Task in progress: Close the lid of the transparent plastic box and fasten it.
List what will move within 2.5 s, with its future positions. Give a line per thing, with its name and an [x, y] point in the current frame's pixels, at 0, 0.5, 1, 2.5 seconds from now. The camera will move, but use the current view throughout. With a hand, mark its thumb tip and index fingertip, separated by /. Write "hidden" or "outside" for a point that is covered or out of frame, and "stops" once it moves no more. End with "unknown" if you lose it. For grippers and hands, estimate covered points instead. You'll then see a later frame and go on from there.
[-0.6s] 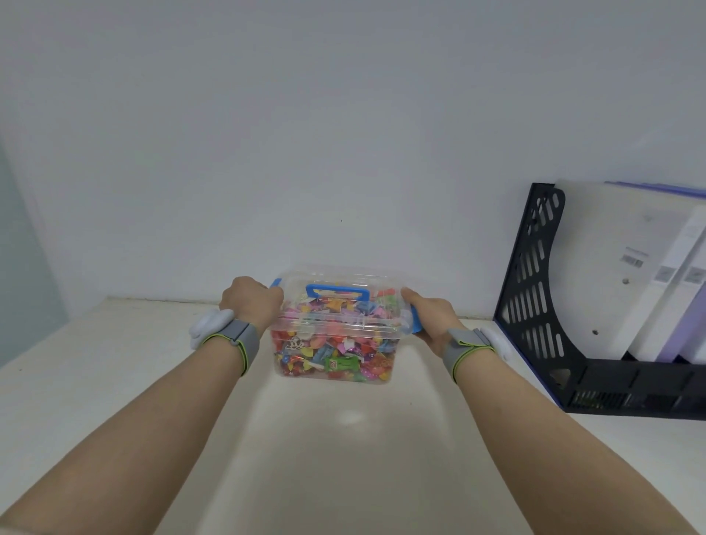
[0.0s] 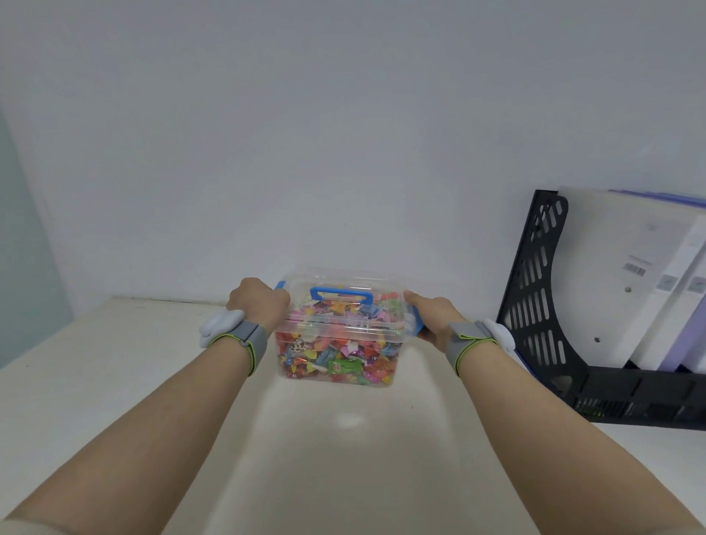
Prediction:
transparent plastic box of colorful pieces with blue-handled lid: [342, 334] [346, 330] [352, 329] [460, 324]
left hand: [275, 294]/[272, 303] [279, 295]/[276, 303] [284, 294]/[284, 301] [418, 286]/[410, 300]
right hand: [403, 293]/[405, 309] [406, 297]/[398, 302] [417, 286]/[418, 301] [464, 285]/[464, 294]

